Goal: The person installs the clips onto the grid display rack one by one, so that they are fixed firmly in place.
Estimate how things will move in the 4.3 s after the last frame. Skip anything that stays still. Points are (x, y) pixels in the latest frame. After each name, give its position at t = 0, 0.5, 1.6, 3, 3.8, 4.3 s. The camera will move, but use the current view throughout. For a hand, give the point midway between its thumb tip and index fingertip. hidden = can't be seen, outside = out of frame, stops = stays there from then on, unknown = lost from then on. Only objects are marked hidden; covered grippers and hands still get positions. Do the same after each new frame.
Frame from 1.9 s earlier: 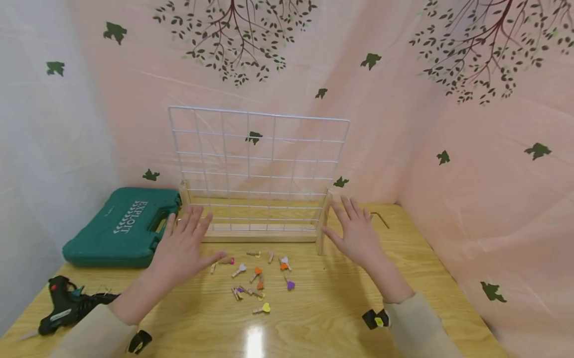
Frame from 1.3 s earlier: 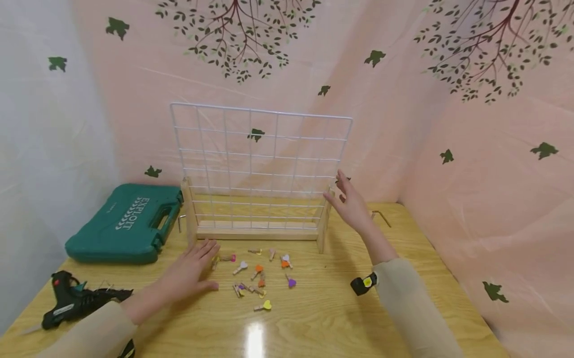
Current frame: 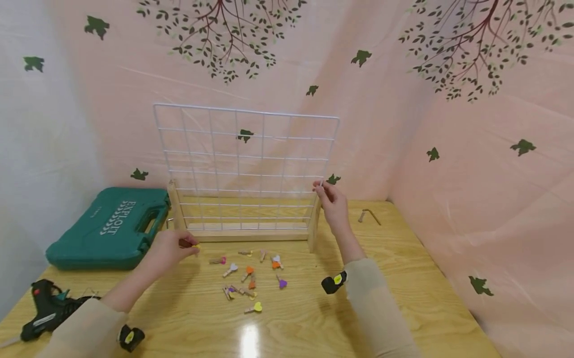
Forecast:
yellow heart clip: (193, 246) (163, 186) (165, 179) stops
pink heart clip: (219, 262) (219, 262) (219, 262) (218, 243) (164, 175) (153, 161)
left hand: (200, 247) (160, 183) (170, 193) (223, 245) (166, 174) (147, 156)

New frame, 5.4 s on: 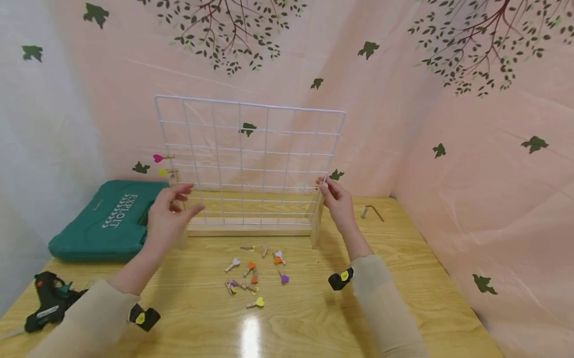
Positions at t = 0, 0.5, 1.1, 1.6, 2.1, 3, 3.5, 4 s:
white heart clip: (233, 264) (233, 264) (235, 263) hidden hidden (159, 136) stops
left hand: (200, 194) (237, 256) (240, 265) (227, 248) (190, 184) (146, 130) (152, 138) (206, 203)

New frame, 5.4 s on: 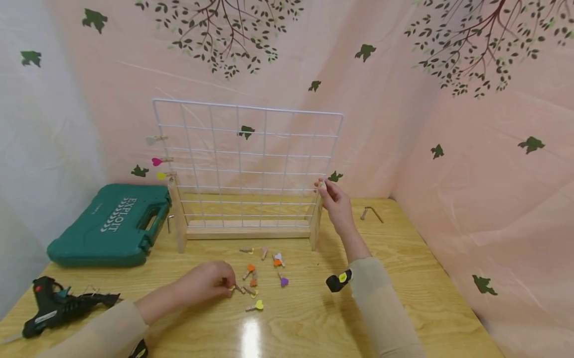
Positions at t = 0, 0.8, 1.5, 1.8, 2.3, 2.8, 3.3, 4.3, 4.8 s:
yellow heart clip: (230, 288) (202, 208) (144, 118) (149, 114) stops
purple heart clip: (239, 288) (239, 288) (239, 288) (239, 288) (239, 288) (239, 288) (239, 288) (236, 273) (214, 214)
left hand: (232, 290) (203, 206) (132, 112) (138, 108) (140, 108) (220, 203) (239, 284) (238, 273) (217, 210)

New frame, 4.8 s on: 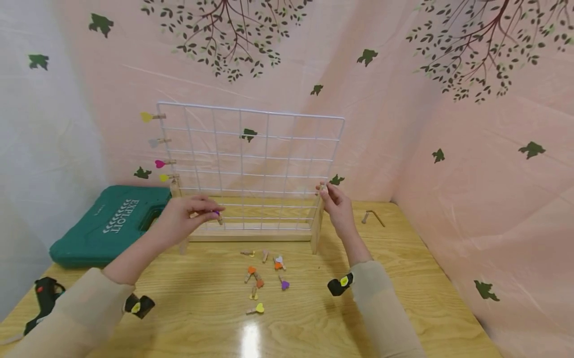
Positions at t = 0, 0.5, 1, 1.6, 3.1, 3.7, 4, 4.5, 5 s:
purple heart clip: (217, 216) (178, 112) (174, 96) hidden (175, 97) stops
orange heart clip: (250, 272) (250, 272) (250, 272) (250, 272) (252, 268) (234, 208) (214, 149) (203, 97) (202, 100)
left hand: (220, 212) (175, 103) (168, 81) (204, 118) (256, 268) (238, 203) (216, 142) (204, 83) (204, 88)

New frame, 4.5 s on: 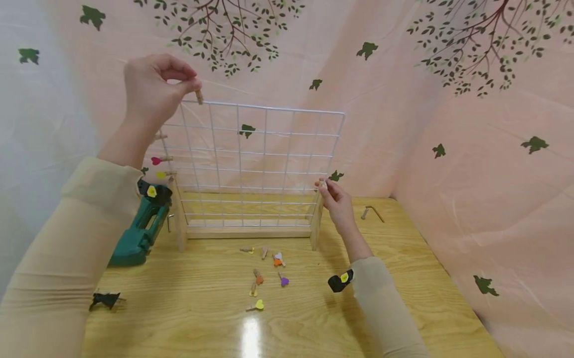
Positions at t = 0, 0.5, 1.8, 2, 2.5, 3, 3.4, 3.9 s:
yellow heart clip: (248, 250) (248, 250) (250, 250) (250, 250) (254, 246) (250, 211) (236, 162) (223, 94)
left hand: (198, 77) (199, 83) (254, 251) (254, 251) (256, 247) (252, 211) (237, 159) (221, 80)

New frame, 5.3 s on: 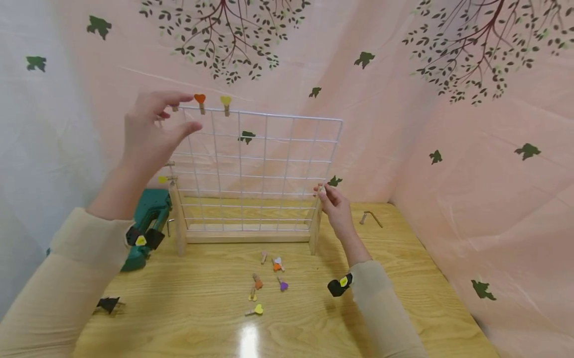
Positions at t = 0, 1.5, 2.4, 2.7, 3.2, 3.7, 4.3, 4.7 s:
purple heart clip: (283, 285) (283, 285) (283, 285) (283, 285) (282, 282) (284, 283) (288, 260) (284, 219)
left hand: (199, 110) (180, 202) stops
right hand: (321, 187) (320, 188) (325, 212) (302, 250) (281, 284) (283, 286) (287, 263) (283, 216)

